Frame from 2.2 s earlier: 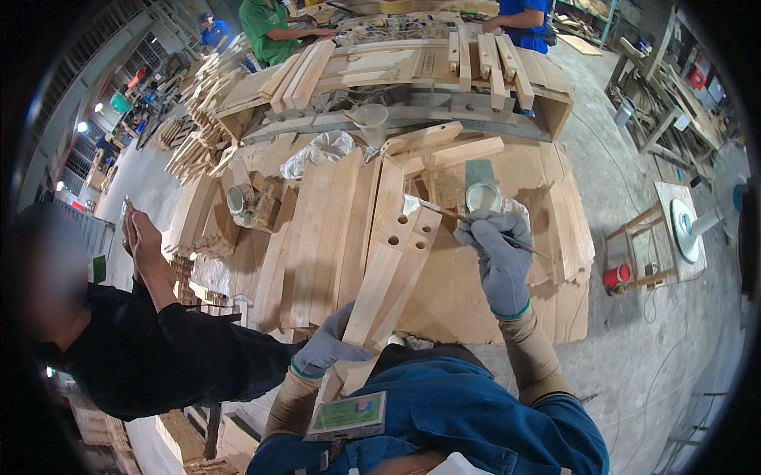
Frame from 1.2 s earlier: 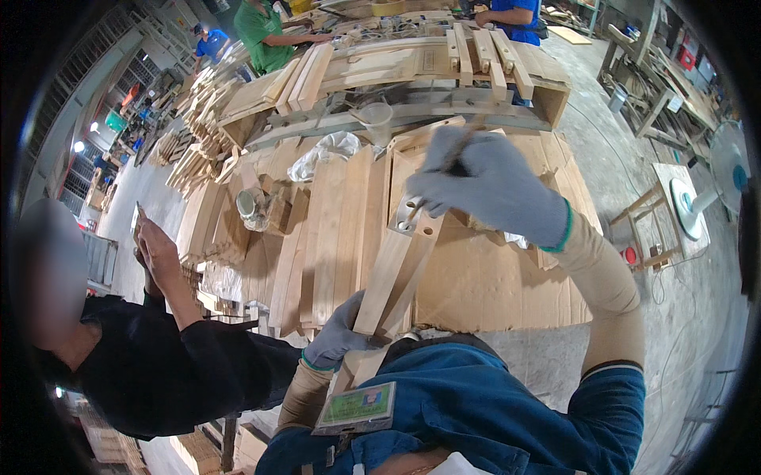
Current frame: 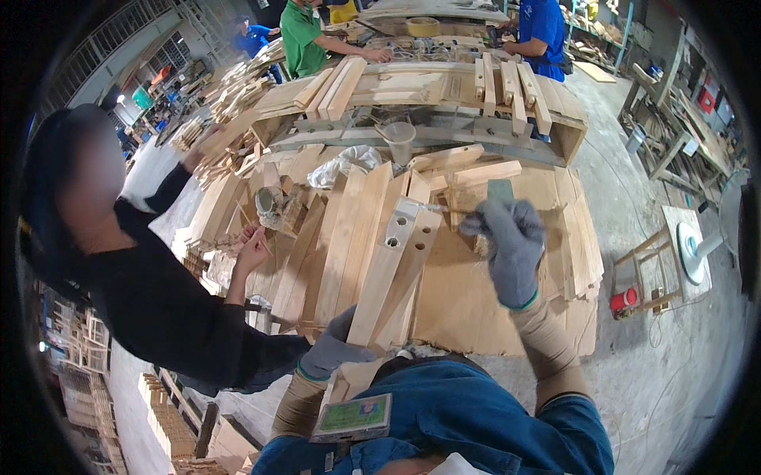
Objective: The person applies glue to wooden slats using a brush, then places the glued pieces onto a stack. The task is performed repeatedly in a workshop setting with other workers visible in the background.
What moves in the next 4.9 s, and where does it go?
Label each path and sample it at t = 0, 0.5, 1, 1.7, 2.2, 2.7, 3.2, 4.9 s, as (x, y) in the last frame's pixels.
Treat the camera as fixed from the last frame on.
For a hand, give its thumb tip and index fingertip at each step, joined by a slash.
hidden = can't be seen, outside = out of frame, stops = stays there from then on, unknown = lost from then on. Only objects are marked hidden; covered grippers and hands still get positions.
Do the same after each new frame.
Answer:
thin glue brush: (476, 214) (494, 235) (534, 208) (522, 224) (519, 226) (515, 228) (508, 231) (490, 172)
long wooden slat with drilled holes: (373, 291) (384, 287) (363, 277) (361, 282) (374, 296) (380, 284) (375, 284) (389, 289)
long wooden slat with drilled holes: (401, 291) (409, 290) (390, 285) (384, 289) (395, 296) (401, 288) (407, 286) (419, 295)
left hand: (373, 360)/(374, 304) (378, 354)/(381, 302) (373, 347)/(372, 307) (376, 343)/(364, 307) (386, 338)/(368, 293) (391, 336)/(378, 286) (387, 357)/(376, 302) (394, 362)/(386, 309)
right hand: (489, 211)/(489, 214) (475, 242)/(476, 235) (522, 208)/(524, 211) (526, 224)/(527, 220) (535, 230)/(541, 219) (552, 232)/(545, 223) (523, 226)/(520, 226) (464, 197)/(476, 199)

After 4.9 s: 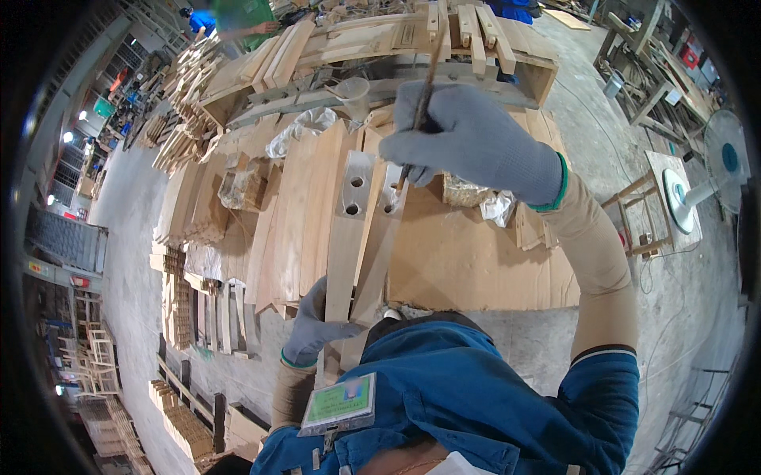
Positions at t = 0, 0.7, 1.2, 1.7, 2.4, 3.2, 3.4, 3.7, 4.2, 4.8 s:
thin glue brush: (422, 109) (441, 99) (471, 183) (474, 177) (495, 186) hidden hidden hidden hidden hidden
long wooden slat with drilled holes: (344, 255) (345, 247) (331, 238) (339, 239) (323, 226) (543, 55) (529, 55) (514, 47) (512, 65) (512, 65)
long wooden slat with drilled holes: (377, 259) (377, 254) (366, 242) (375, 243) (362, 236) (566, 56) (546, 58) (543, 52) (545, 72) (545, 72)
left hand: (357, 334)/(346, 277) (354, 328)/(346, 271) (341, 324)/(340, 266) (348, 328)/(345, 268) (338, 312)/(334, 253) (538, 139)/(530, 102) (535, 138)/(533, 129) (516, 84)/(518, 88) (496, 84)/(496, 90) (442, 214)/(453, 213)
right hand: (389, 144)/(411, 145) (412, 124)/(437, 130) (470, 184)/(479, 181) (469, 192)/(483, 186) (483, 194)/(490, 189) (525, 154)/(539, 124) (534, 114)/(537, 100) (537, 73)/(533, 72) (575, 117)/(567, 119) (569, 236)/(570, 243)

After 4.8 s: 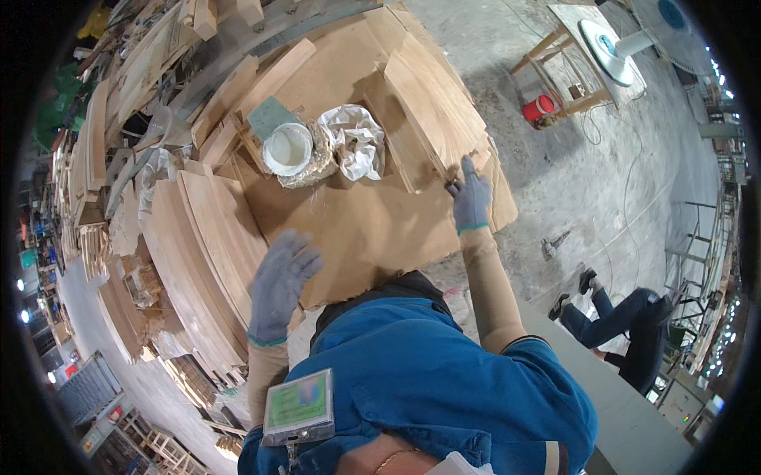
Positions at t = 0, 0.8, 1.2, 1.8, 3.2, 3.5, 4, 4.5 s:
thin glue brush: hidden (488, 235) (339, 137) (336, 141) (337, 148) (344, 162) (322, 189) (259, 276)
short angled wooden slat with holes: (430, 116) (409, 189) (207, 272) (214, 305) (217, 305) (214, 302) (241, 284) (247, 301)
short angled wooden slat with holes: (453, 107) (440, 190) (238, 265) (238, 296) (237, 296) (234, 293) (259, 278) (270, 295)
left hand: (275, 254)/(293, 231) (409, 199)/(427, 185) (252, 311)/(237, 285) (258, 338)/(243, 315) (255, 342)/(237, 311) (254, 340)/(235, 309) (265, 341)/(236, 292) (271, 376)/(237, 315)
right hand: (468, 159)/(475, 162) (512, 233)/(491, 225) (330, 142)/(333, 139) (326, 145)/(329, 142) (325, 148)/(326, 146) (331, 154)/(332, 154) (317, 173)/(310, 180) (267, 272)/(266, 271)

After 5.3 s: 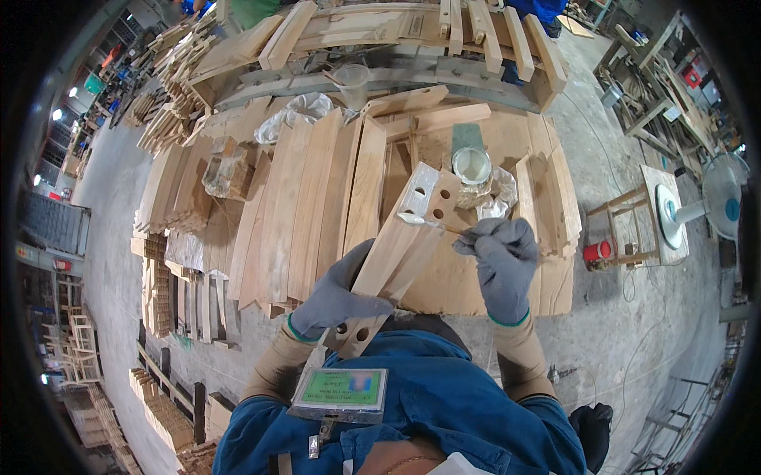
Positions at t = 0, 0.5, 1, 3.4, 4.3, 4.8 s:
thin glue brush: (476, 236) (464, 151) (472, 127) (511, 184) (495, 214) (530, 178)
short angled wooden slat with holes: (385, 249) (379, 251) (379, 240) (355, 210) (364, 235) (363, 237)
short angled wooden slat with holes: (411, 255) (405, 257) (405, 249) (381, 216) (395, 237) (394, 242)
left hand: (391, 309)/(383, 244) (388, 303)/(381, 241) (383, 303)/(377, 242) (370, 277)/(361, 229) (374, 310)/(366, 238) (372, 312)/(361, 241)
right hand: (485, 240)/(498, 238) (423, 175)/(450, 177) (436, 144)/(456, 156) (513, 178)/(507, 174) (497, 219)/(504, 214) (520, 166)/(517, 171)

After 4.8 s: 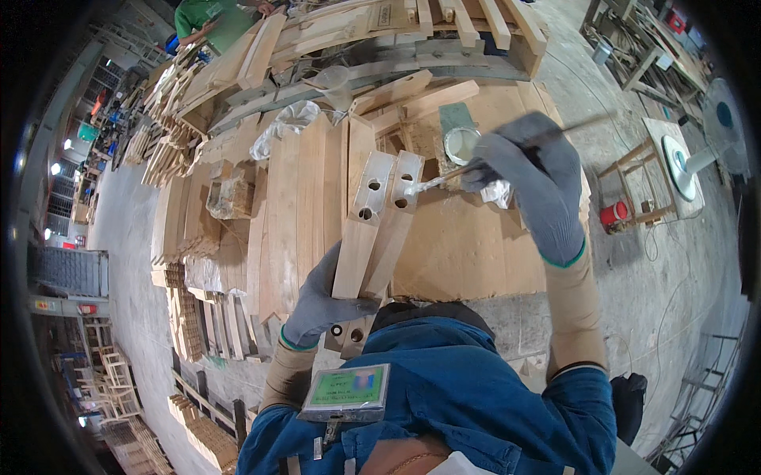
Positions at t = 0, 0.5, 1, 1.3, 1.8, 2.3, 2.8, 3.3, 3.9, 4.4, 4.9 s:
thin glue brush: (509, 152) (502, 103) (476, 108) (480, 111) (529, 204) (497, 219) (509, 193) (507, 212) outside hidden hidden
short angled wooden slat with holes: (357, 237) (364, 245) (353, 244) (355, 239) (364, 234) (359, 241) (364, 248) (439, 127) (389, 56) (465, 2) (433, 3)
short angled wooden slat with holes: (389, 237) (394, 245) (384, 247) (386, 244) (394, 232) (392, 237) (397, 241) (484, 135) (507, 5) (499, 6) (499, 6)
left hand: (374, 311)/(357, 241) (378, 319)/(362, 247) (375, 322)/(361, 249) (379, 315)/(367, 246) (385, 306)/(366, 239) (388, 310)/(371, 240) (394, 311)/(377, 240) (480, 129)/(477, 118) (423, 12)/(426, 20) outside outside
right hand: (494, 140)/(493, 146) (450, 114)/(466, 131) (436, 152)/(464, 144) (450, 146)/(468, 141) (511, 206)/(526, 204) (473, 217)/(497, 215) (494, 197)/(504, 199) (481, 198)/(526, 150) (509, 3)/outside (556, 42)/(563, 23) (589, 102)/(584, 98)

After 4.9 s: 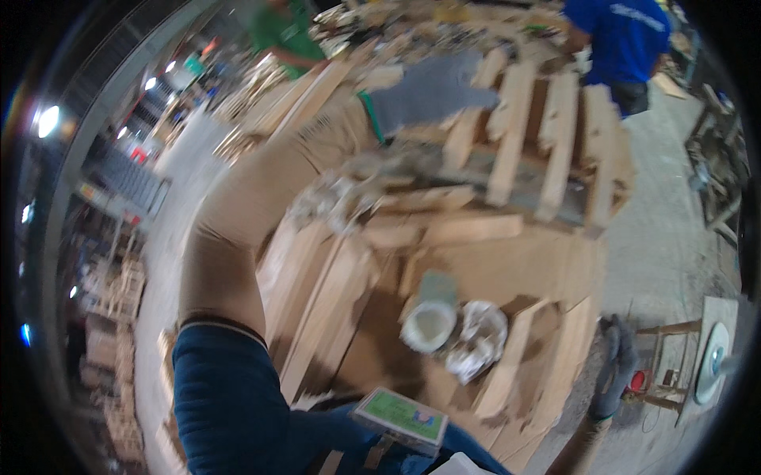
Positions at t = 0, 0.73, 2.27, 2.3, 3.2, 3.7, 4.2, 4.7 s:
thin glue brush: hidden hidden (267, 373) (267, 374) (376, 375) (462, 363) (452, 351) (461, 354)
long wooden slat with drilled holes: hidden (272, 348) (253, 325) (249, 326) (272, 345) (231, 332) (264, 342) (294, 358)
long wooden slat with drilled holes: hidden (284, 353) (282, 347) (283, 352) (293, 353) (266, 336) (290, 352) (314, 370)
left hand: (494, 101)/(480, 69) (184, 344)/(174, 309) (247, 328)/(262, 334) (245, 326)/(257, 332) (267, 317)/(289, 325) (245, 356)/(266, 333) (267, 401)/(281, 375) (281, 406)/(297, 367)
right hand: (616, 331)/(617, 315) (348, 411)/(347, 386) (265, 379)/(285, 362) (268, 383)/(281, 362) (257, 398)/(286, 376) (446, 357)/(453, 354) (444, 345)/(449, 345) (467, 353)/(467, 350)

